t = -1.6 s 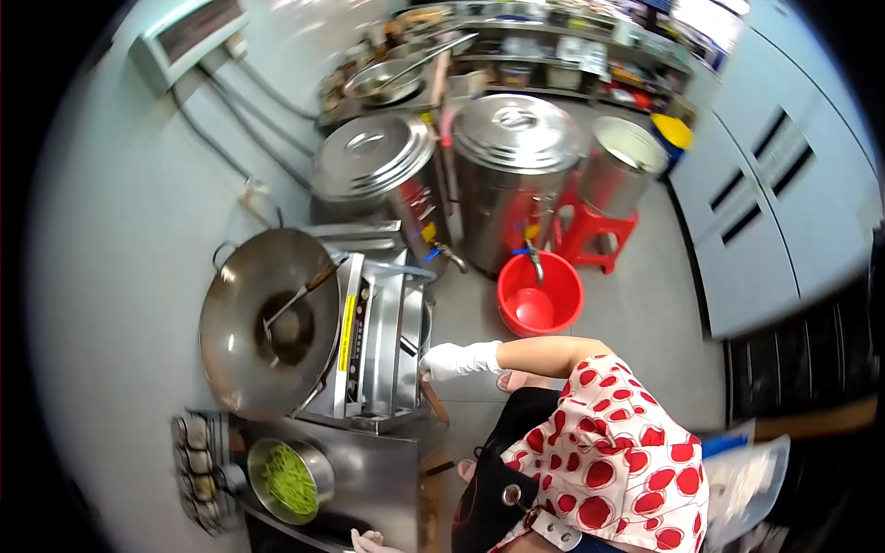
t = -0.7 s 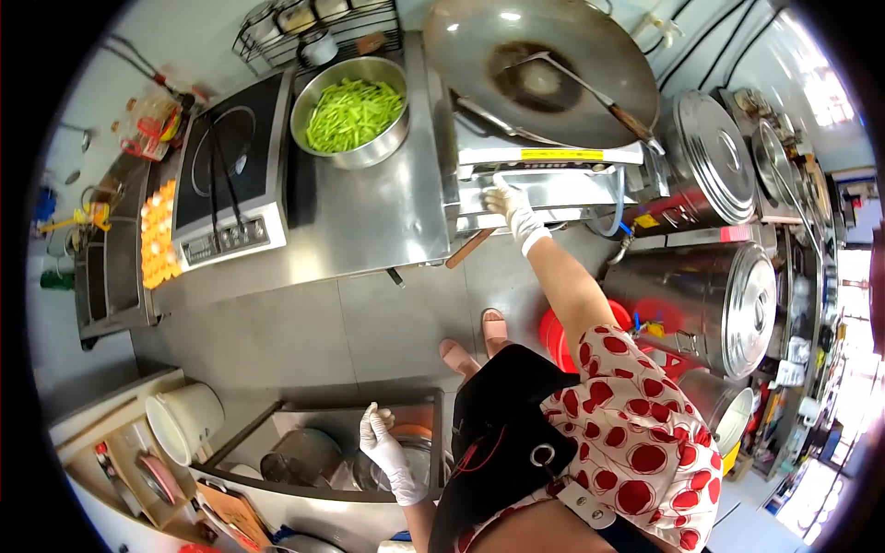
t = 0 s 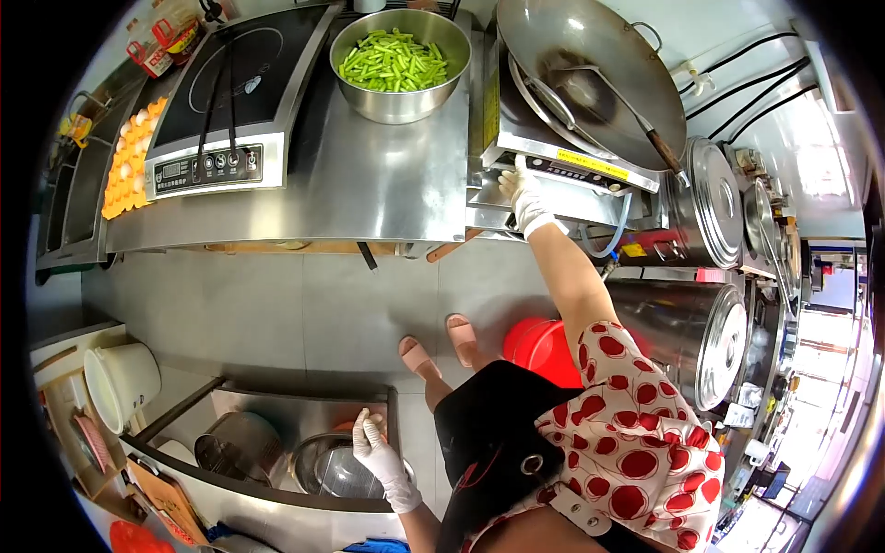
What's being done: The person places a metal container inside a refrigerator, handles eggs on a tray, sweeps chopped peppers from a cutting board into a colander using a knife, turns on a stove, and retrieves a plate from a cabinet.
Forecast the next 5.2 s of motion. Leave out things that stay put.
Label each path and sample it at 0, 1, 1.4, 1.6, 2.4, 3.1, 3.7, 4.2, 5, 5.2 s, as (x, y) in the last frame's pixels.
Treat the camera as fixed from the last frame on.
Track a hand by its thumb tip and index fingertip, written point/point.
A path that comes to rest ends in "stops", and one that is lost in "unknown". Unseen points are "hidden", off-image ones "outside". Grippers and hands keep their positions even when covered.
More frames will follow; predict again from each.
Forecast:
left hand: (367, 421)/(368, 410) (385, 418)/(386, 410) (391, 413)/(392, 405) (394, 410)/(395, 402) (393, 411)/(395, 403) (389, 410)/(391, 403) (389, 411)/(391, 404) (378, 426)/(376, 419) (363, 484)/(340, 485) (362, 484)/(341, 484)
right hand: (518, 154)/(508, 166) (600, 198)/(581, 202) (639, 185)/(614, 188) (634, 181)/(616, 185) (617, 178)/(618, 182) (616, 176)/(620, 179) (613, 175)/(622, 178) (576, 216)/(580, 216) (339, 364)/(339, 349) (319, 353)/(318, 339)

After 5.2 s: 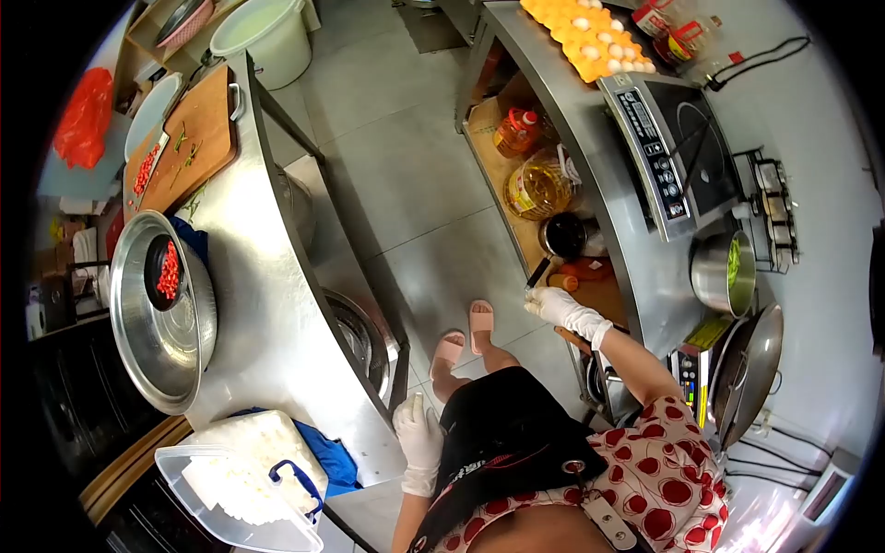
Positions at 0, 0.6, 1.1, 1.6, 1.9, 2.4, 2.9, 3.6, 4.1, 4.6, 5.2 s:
small oil bottle with red cap: (517, 133) (517, 133) (512, 125) (444, 135) (391, 173) (384, 200) (387, 208) (402, 187) (460, 161) (496, 128) (530, 112)
large empty clear plastic jug with red cap: hidden hidden (548, 114) (548, 114) (548, 114) (542, 115) (477, 146) (416, 183) (407, 188) stops
left hand: (429, 412)/(420, 395) (370, 288)/(370, 282) (369, 200)/(372, 198) (446, 133)/(449, 135) (387, 180)/(393, 179) (371, 215)/(376, 212) (376, 218)/(381, 220) (407, 199)/(408, 199) (462, 152)/(468, 163) (462, 131)/(456, 123) (435, 153)/(432, 151)
right hand: (527, 306)/(529, 296) (501, 151)/(504, 154) (505, 129)/(516, 126) (453, 146)/(453, 142) (525, 90)/(541, 85) (540, 95)/(550, 102) (481, 113)/(489, 118) (394, 151)/(399, 156) (457, 180)/(461, 171) (530, 117)/(532, 122) (558, 102)/(560, 106)

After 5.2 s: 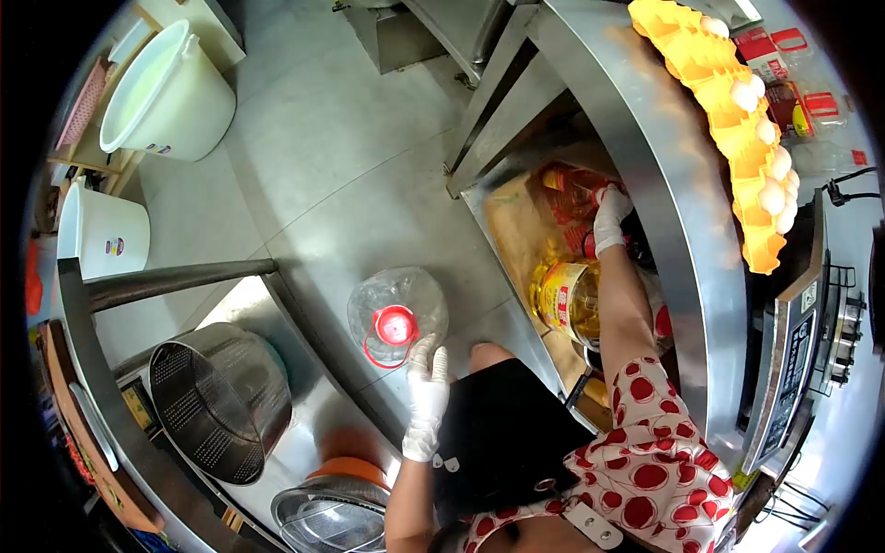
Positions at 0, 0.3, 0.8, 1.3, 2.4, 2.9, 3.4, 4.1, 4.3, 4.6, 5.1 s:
small oil bottle with red cap: (574, 192) (573, 187) (554, 194) hidden hidden hidden hidden hidden hidden hidden hidden
left hand: (443, 350)/(435, 337) (430, 346)/(424, 336) (402, 388)/(399, 376) outside outside outside outside outside outside outside unknown
right hand: (622, 181)/(625, 186) (633, 166)/(636, 171) (603, 182)/(597, 178) (445, 397)/(446, 392) (480, 469)/(481, 459) outside outside unknown

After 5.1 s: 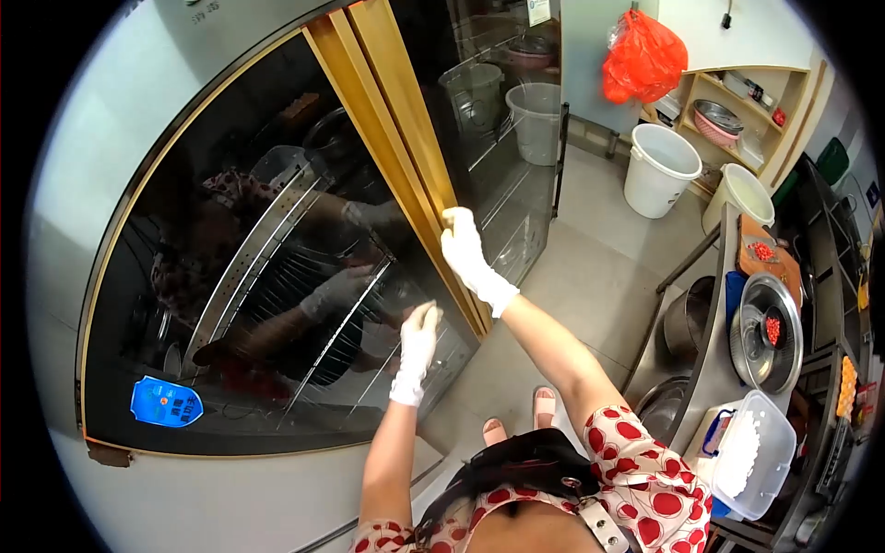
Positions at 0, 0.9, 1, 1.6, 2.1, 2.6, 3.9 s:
black glass cabinet door with gold trim: (491, 152) (664, 144) (666, 145) (669, 145) (638, 152) (554, 176) hidden
round black plate: hidden (478, 111) (480, 111) (478, 112) (513, 162) (532, 406) (778, 540)
left hand: (433, 310)/(436, 303) (466, 136)/(471, 149) (465, 132)/(468, 144) (463, 136)/(463, 141) (486, 200)/(493, 210) (502, 420)/(501, 421) (776, 530)/(772, 530)
right hand: (449, 229)/(449, 212) (704, 227)/(698, 222) (706, 222)/(703, 219) (708, 221)/(697, 220) (678, 237)/(671, 235) (578, 362)/(570, 350) outside/(764, 551)

